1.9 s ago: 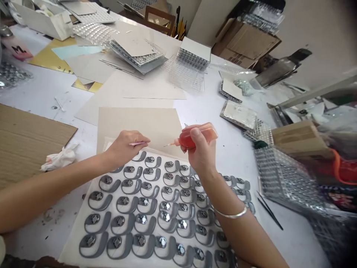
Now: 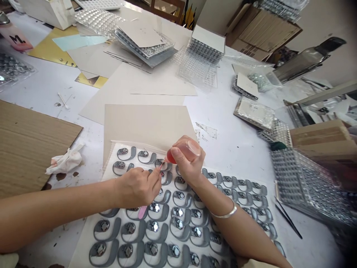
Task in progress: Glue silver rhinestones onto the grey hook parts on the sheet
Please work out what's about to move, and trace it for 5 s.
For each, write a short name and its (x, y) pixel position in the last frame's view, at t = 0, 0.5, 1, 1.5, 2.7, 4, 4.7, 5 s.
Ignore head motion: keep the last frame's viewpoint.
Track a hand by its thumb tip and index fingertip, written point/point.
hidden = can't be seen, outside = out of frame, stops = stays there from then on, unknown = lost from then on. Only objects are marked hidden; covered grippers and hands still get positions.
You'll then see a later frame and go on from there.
pink rhinestone picker pen: (149, 194) (149, 194) (149, 194) (149, 194) (148, 193) (143, 187) (143, 176) (141, 169)
red glue squeeze bottle: (181, 152) (182, 152) (182, 152) (186, 150) (186, 151) (185, 162) (202, 146) (197, 153)
left hand: (155, 179)/(159, 177) (156, 178)/(159, 177) (157, 178)/(158, 177) (156, 177)/(158, 177) (156, 178)/(158, 177) (150, 172)/(155, 174) (154, 169)/(156, 172) (154, 167)/(157, 169)
right hand: (172, 147)/(175, 156) (172, 146)/(174, 155) (172, 146)/(174, 154) (178, 141)/(178, 151) (176, 143)/(177, 152) (169, 159)/(174, 164) (200, 134)/(201, 139) (197, 140)/(197, 148)

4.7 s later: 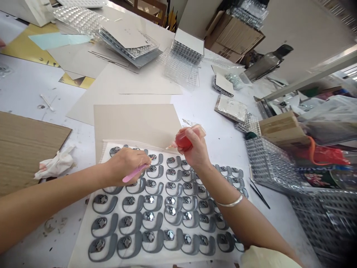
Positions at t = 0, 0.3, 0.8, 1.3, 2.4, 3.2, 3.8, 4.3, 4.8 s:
pink rhinestone picker pen: (137, 171) (135, 165) stops
red glue squeeze bottle: (187, 138) (184, 145) (180, 148) (180, 147) (179, 150) (178, 152) (179, 153) (177, 153) (185, 148)
right hand: (185, 128)/(187, 133) (183, 134)/(184, 141) (179, 138)/(177, 145) (178, 138)/(176, 145) (177, 141)/(175, 148) (177, 147)/(173, 151) (179, 149)/(175, 149) (176, 151)/(172, 149) (188, 140)/(182, 147)

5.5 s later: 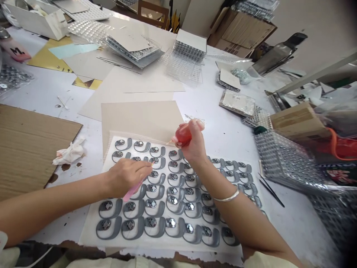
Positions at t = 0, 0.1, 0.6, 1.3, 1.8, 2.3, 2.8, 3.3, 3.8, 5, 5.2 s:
red glue squeeze bottle: (187, 133) (183, 137) (172, 146) (170, 148) (171, 148) (171, 149) (171, 149) (174, 148) (173, 148) (173, 155) (171, 156)
right hand: (193, 119)/(184, 127) (181, 126)/(179, 133) (167, 139)/(168, 145) (164, 141)/(165, 147) (165, 141)/(166, 150) (164, 143)/(165, 150) (165, 143)/(166, 150) (170, 141)/(170, 148) (168, 142)/(168, 149) (161, 152)/(164, 157) (158, 154)/(163, 158)

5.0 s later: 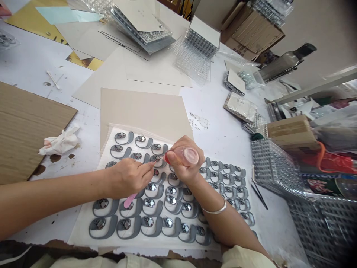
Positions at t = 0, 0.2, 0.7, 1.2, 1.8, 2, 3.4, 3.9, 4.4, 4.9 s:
pink rhinestone picker pen: (137, 189) (137, 189) (136, 178) (134, 167) (133, 166) (133, 166) (133, 162) stops
red glue squeeze bottle: (182, 156) (180, 156) (182, 144) (191, 147) (188, 152) (187, 151) (186, 154) (185, 155) (185, 159) (186, 160)
left hand: (147, 171)/(153, 170) (148, 171)/(153, 170) (148, 167)/(155, 169) (150, 165)/(152, 164) (149, 164)/(151, 163) stops
right hand: (168, 151)/(171, 156) (166, 153)/(170, 158) (176, 133)/(179, 143) (190, 138)/(188, 140) (188, 141)/(185, 149) (187, 141)/(184, 149) (186, 144)/(183, 151) (183, 147)/(179, 150) (181, 154)/(175, 158) (183, 153)/(179, 158)

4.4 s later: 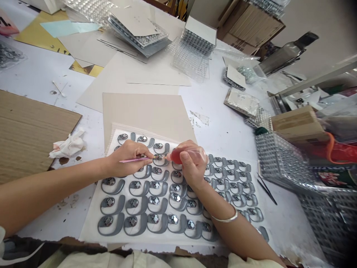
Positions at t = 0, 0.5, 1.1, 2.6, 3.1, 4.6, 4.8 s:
pink rhinestone picker pen: (136, 159) (136, 161) (138, 161) (136, 204) stops
red glue squeeze bottle: (186, 156) (187, 156) (204, 141) (180, 162) stops
left hand: (151, 160)/(153, 160) (151, 161)/(153, 160) (154, 161)/(155, 162) (145, 186)/(152, 186) stops
right hand: (182, 151)/(177, 155) (183, 151)/(180, 155) (210, 128)/(202, 134) (175, 153)/(175, 158) (176, 153)/(175, 159) (179, 154)/(177, 161) (178, 155)/(176, 162)

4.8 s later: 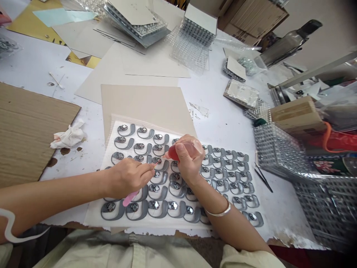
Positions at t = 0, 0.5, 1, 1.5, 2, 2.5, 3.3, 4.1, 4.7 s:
pink rhinestone picker pen: (137, 189) (136, 189) (137, 189) (137, 188) (136, 187) (134, 185) (136, 181) (135, 177) (134, 166)
red glue squeeze bottle: (182, 150) (184, 153) (185, 160) (184, 164) (202, 143) (201, 147) (189, 155) (188, 156) (187, 160)
left hand: (147, 173)/(154, 173) (147, 172)/(154, 172) (147, 173)/(155, 172) (147, 172)/(154, 172) (147, 172)/(154, 172) (148, 171)/(155, 172) (150, 171)/(155, 171) (151, 171)/(156, 170) (151, 165)/(153, 164)
right hand: (178, 143)/(176, 150) (177, 147)/(176, 154) (172, 154)/(176, 158) (169, 160)/(174, 159) (203, 128)/(199, 141) (201, 139)/(196, 140) (188, 145)/(184, 151) (188, 147)/(183, 153) (186, 153)/(182, 158)

